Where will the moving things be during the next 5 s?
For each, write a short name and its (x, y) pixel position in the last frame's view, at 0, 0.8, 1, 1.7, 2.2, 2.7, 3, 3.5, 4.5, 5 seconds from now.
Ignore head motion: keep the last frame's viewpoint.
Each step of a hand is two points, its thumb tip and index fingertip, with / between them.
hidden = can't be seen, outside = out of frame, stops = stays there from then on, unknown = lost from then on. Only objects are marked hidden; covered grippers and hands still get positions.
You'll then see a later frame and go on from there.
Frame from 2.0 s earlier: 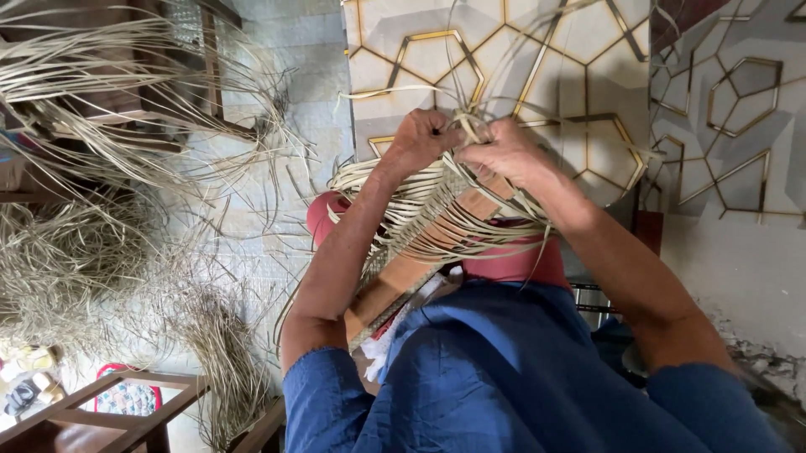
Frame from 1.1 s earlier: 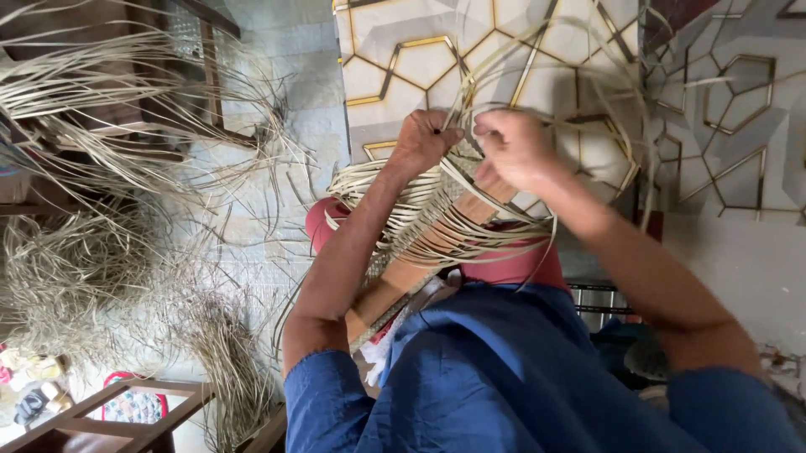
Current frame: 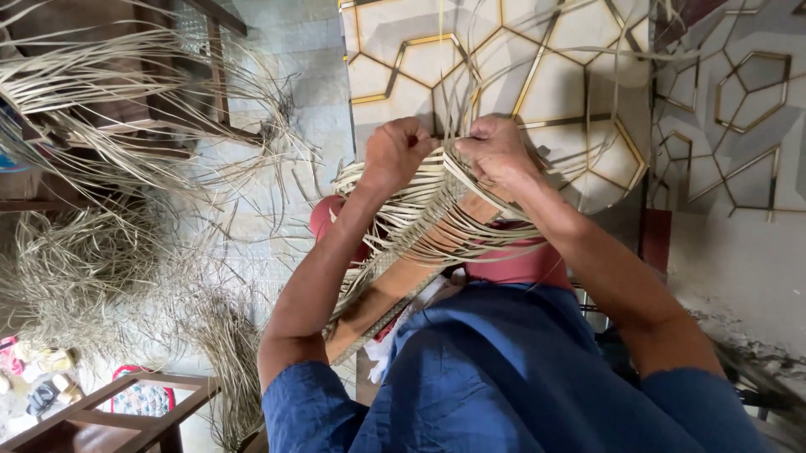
left hand: (436, 144)/(427, 149) (450, 131)/(446, 137) (444, 133)/(448, 138) (450, 140)/(444, 143) (441, 138)/(433, 148) (449, 143)/(437, 146) (451, 144)/(440, 146) (449, 143)/(438, 147) (459, 126)/(448, 140) (425, 52)/(425, 60)
right hand: (459, 143)/(471, 137) (457, 157)/(472, 152) (457, 158)/(474, 161) (458, 174)/(458, 156) (582, 151)/(635, 180) (478, 136)/(490, 140) (491, 162)/(495, 146) (478, 155)/(487, 164) (459, 147)/(456, 142) (459, 147)/(469, 139)

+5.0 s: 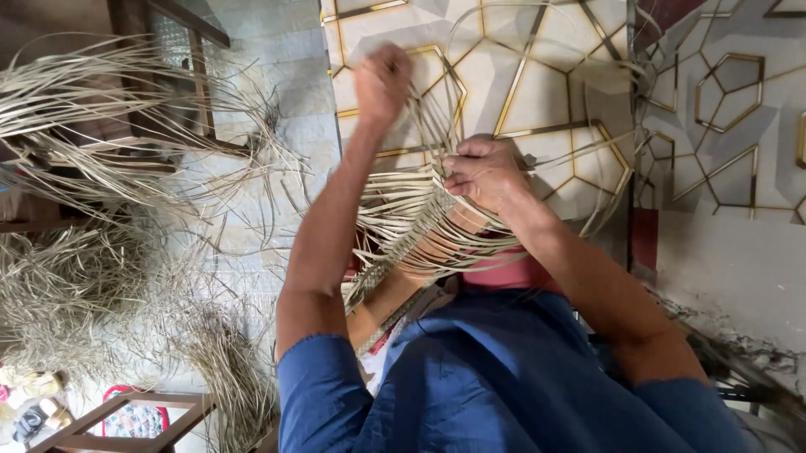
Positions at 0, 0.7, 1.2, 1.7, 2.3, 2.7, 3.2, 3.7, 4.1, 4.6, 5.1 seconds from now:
left hand: (407, 64)/(407, 72) (460, 127)/(444, 124) (455, 133)/(449, 143) (473, 112)/(461, 118) (441, 144)/(436, 144) (441, 143)/(441, 141) (443, 172)/(438, 171) (345, 137)/(351, 130) (280, 145)/(244, 153) (440, 146)/(427, 176) (447, 149)/(428, 153)
right hand: (444, 157)/(455, 148) (447, 154)/(454, 147) (447, 154)/(453, 147) (444, 152)/(450, 149) (451, 156)/(452, 147) (450, 149)/(453, 145) (446, 147)/(460, 139) (450, 143)/(454, 143) stops

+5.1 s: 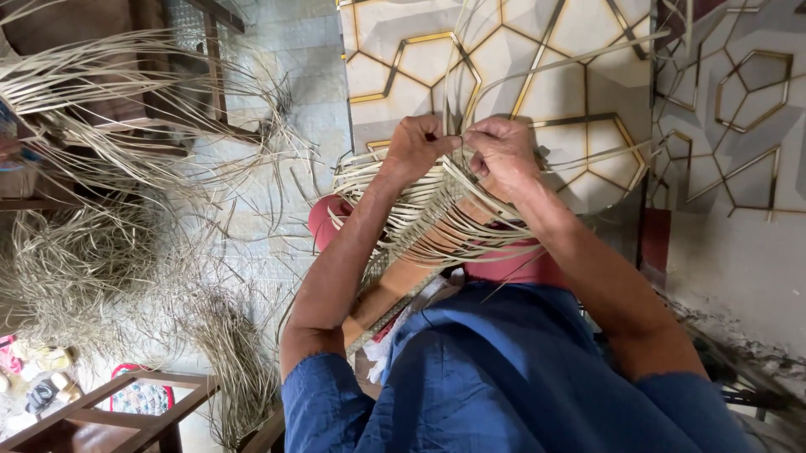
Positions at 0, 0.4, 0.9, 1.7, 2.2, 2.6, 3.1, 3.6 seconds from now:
left hand: (462, 141)/(442, 145) (453, 133)/(442, 144) (452, 132)/(443, 143) (450, 124)/(436, 146) (429, 136)/(439, 138) (443, 135)/(428, 148) stops
right hand: (467, 132)/(466, 132) (458, 158)/(463, 163) (469, 152)/(461, 145) (488, 70)/(510, 107) (447, 120)/(451, 120) (444, 112)/(449, 118) (454, 123)/(461, 138) (460, 159)/(461, 160)

